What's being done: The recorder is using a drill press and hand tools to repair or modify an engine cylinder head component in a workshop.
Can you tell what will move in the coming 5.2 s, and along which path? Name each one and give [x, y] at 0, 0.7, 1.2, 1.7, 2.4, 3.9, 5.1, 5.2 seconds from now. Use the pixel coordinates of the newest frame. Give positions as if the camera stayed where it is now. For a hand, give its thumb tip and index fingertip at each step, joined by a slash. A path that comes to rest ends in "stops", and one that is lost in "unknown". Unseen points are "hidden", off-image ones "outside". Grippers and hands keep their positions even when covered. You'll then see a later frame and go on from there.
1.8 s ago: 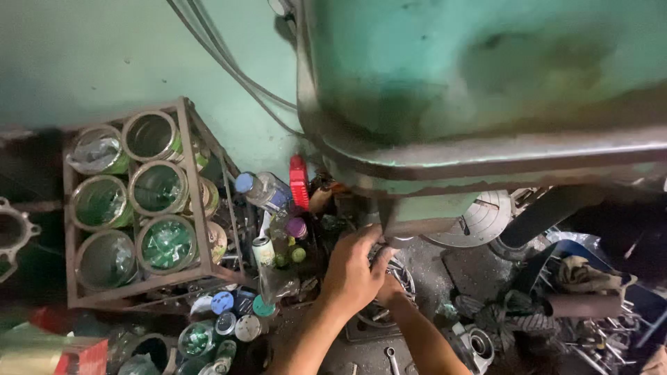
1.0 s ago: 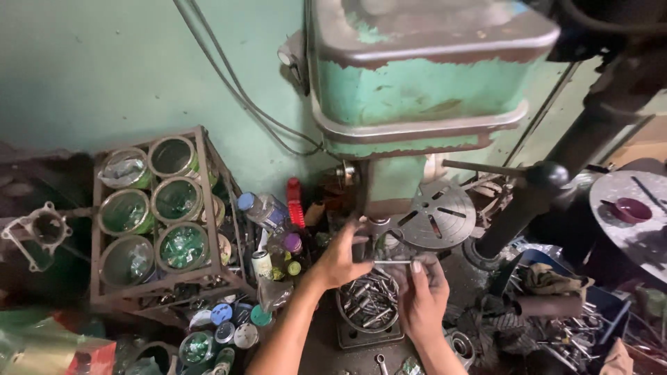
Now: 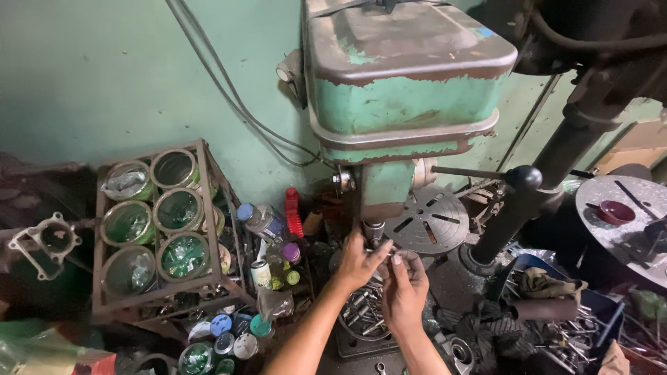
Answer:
silver engine cylinder head: [457, 353] [457, 353] [457, 353] [457, 353] [457, 353] [457, 353] [423, 346] [427, 332]
slim steel rod tool: [390, 252] [396, 246] [394, 234] [392, 222] hidden [426, 243] stops
left hand: [391, 245]/[374, 215] [387, 238]/[372, 210] [373, 244]/[371, 232] [374, 240]/[372, 233] [366, 286]/[361, 283] outside/[456, 331] [402, 362]/[399, 325] [402, 310]/[413, 318]
right hand: [402, 259]/[400, 254] [423, 242]/[403, 253] [402, 207]/[388, 203] [375, 226]/[373, 214] [392, 255]/[398, 241] [484, 267]/[492, 247] [484, 300]/[496, 280] [470, 301]/[489, 291]

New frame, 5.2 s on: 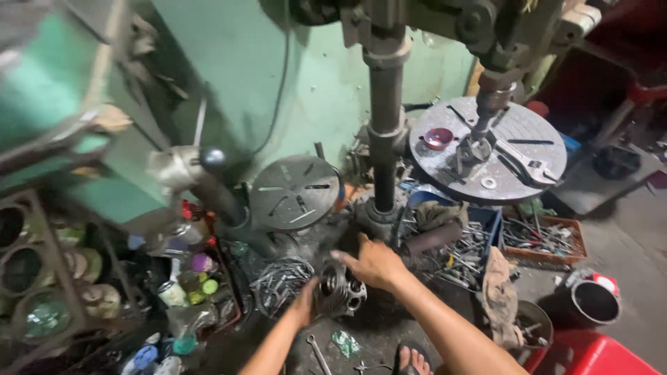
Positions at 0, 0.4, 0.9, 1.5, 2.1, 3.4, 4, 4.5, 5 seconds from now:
silver engine cylinder head: [339, 292] [321, 264] [324, 267] [310, 257] [305, 278] [298, 331] [295, 335] [301, 335] [255, 304]
left hand: [316, 279]/[333, 282] [304, 276]/[282, 236] [306, 298]/[283, 258] [278, 294]/[247, 238] [277, 335]/[232, 242] [295, 363]/[302, 309] [296, 368]/[301, 317] [302, 371]/[305, 314] [265, 339]/[257, 287]
right hand: [342, 257]/[365, 240] [336, 249]/[323, 252] [346, 259]/[325, 254] [340, 257]/[324, 251] [339, 308]/[345, 270] [331, 349]/[315, 328] [341, 340]/[340, 335] [334, 343]/[332, 328] [385, 281]/[382, 273]

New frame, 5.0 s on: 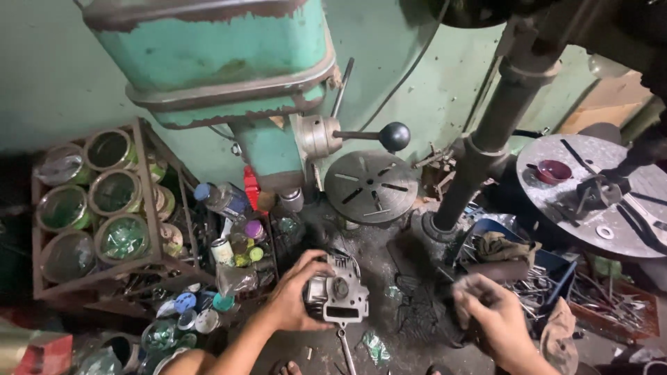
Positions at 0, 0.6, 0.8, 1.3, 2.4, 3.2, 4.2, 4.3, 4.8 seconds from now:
silver engine cylinder head: [338, 291] [378, 307] [377, 309] [373, 303] [406, 352] [390, 330] stops
pair of engine valves: [448, 278] hidden hidden hidden [417, 272] hidden hidden hidden hidden
tan squeeze bottle with nozzle: [267, 200] [267, 200] [267, 200] [267, 200] [267, 200] [267, 200] [267, 200] [267, 200] [257, 228]
left hand: [334, 327]/[333, 273] [367, 347]/[360, 284] [366, 351]/[361, 286] [376, 336]/[367, 286] [397, 366]/[404, 334] [369, 271]/[336, 225] [274, 217]/[253, 197] [279, 213]/[260, 193] [266, 237]/[256, 227]
right hand: [465, 300]/[461, 291] [408, 285]/[391, 283] [404, 292]/[388, 288] [401, 289]/[405, 281] [433, 300]/[430, 294] [363, 279]/[360, 270] [376, 274]/[371, 270] [376, 275]/[371, 270] [353, 264]/[348, 261]

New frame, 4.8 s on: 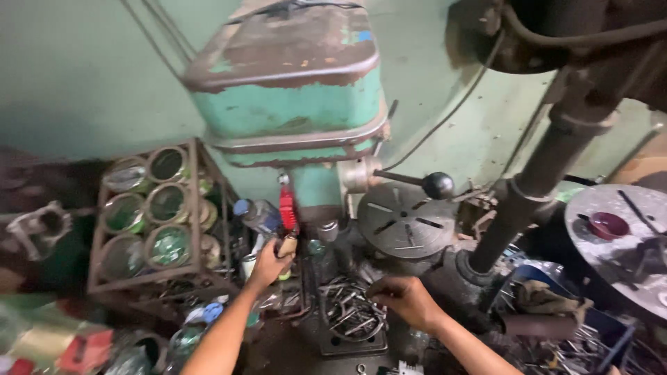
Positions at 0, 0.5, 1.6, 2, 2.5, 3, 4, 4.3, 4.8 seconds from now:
pair of engine valves: hidden [319, 243] [301, 239] [300, 239] [299, 242] [298, 243] [302, 236] [301, 240] [332, 244]
tan squeeze bottle with nozzle: [286, 248] [249, 239] [238, 236] [238, 235] [243, 236] [243, 235] [242, 234] [249, 235] [266, 248]
left hand: [291, 256]/[283, 245] [263, 240]/[239, 221] [261, 237]/[227, 209] [261, 237]/[226, 207] [265, 238]/[229, 206] [266, 236]/[230, 205] [263, 236]/[225, 204] [270, 236]/[233, 202] [276, 253]/[248, 216]
right hand: [376, 300]/[371, 296] [324, 260]/[321, 253] [306, 258]/[303, 251] [306, 258]/[303, 252] [303, 260]/[300, 255] [303, 262]/[299, 257] [308, 255]/[305, 250] [307, 258]/[303, 253] [336, 259]/[334, 253]

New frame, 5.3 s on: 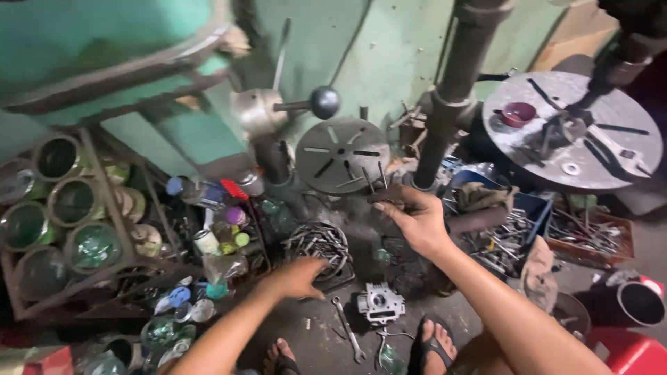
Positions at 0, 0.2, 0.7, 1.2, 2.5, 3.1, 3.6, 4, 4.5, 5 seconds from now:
silver engine cylinder head: [379, 304] [381, 302] [378, 309] [377, 303] [342, 241] [344, 241] [342, 245] [343, 245] [346, 248] [329, 255]
pair of engine valves: [376, 179] [395, 181] [422, 184] [417, 183] [383, 234] [383, 235] [375, 235] hidden hidden hidden
left hand: [320, 298]/[326, 262] [347, 329]/[358, 280] [364, 307]/[369, 284] [363, 307]/[362, 281] [336, 267]/[340, 217] [344, 272]/[343, 220] [347, 261]/[354, 231] [342, 264]/[352, 232] [352, 273]/[350, 242] [352, 277]/[317, 227]
right hand: [381, 208]/[379, 200] [401, 210]/[400, 202] [428, 211]/[423, 200] [432, 207]/[426, 200] [380, 261]/[375, 255] [380, 257]/[374, 251] [370, 259]/[367, 250] [371, 254]/[390, 215] [366, 248]/[377, 216] [401, 252]/[388, 241]

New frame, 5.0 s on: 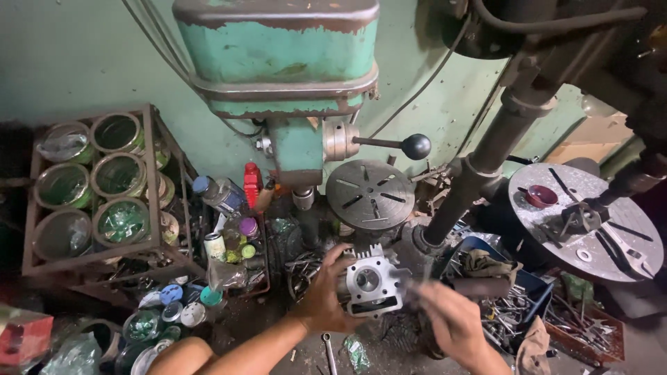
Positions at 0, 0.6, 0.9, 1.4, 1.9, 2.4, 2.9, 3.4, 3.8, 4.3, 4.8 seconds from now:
silver engine cylinder head: [369, 283] [380, 295] [379, 295] [380, 310] [372, 314] [376, 284] [371, 303] [368, 315] [364, 318] [366, 303] [388, 307]
left hand: [372, 314]/[352, 256] [372, 326]/[360, 275] [373, 331]/[366, 276] [352, 345]/[382, 309] [341, 339]/[382, 313] [352, 289]/[339, 241] [362, 295]/[358, 265] [370, 338]/[364, 280] [359, 292]/[362, 281] [355, 274]/[364, 283] [330, 260]/[326, 228]
right hand: [427, 300]/[417, 285] [393, 325]/[384, 317] [390, 325]/[380, 318] [405, 338]/[392, 331] [383, 334]/[375, 325] [391, 291]/[386, 285] [379, 316]/[411, 260] [374, 330]/[382, 279] [378, 319]/[380, 284] [393, 284]/[383, 286] [386, 308]/[411, 282]

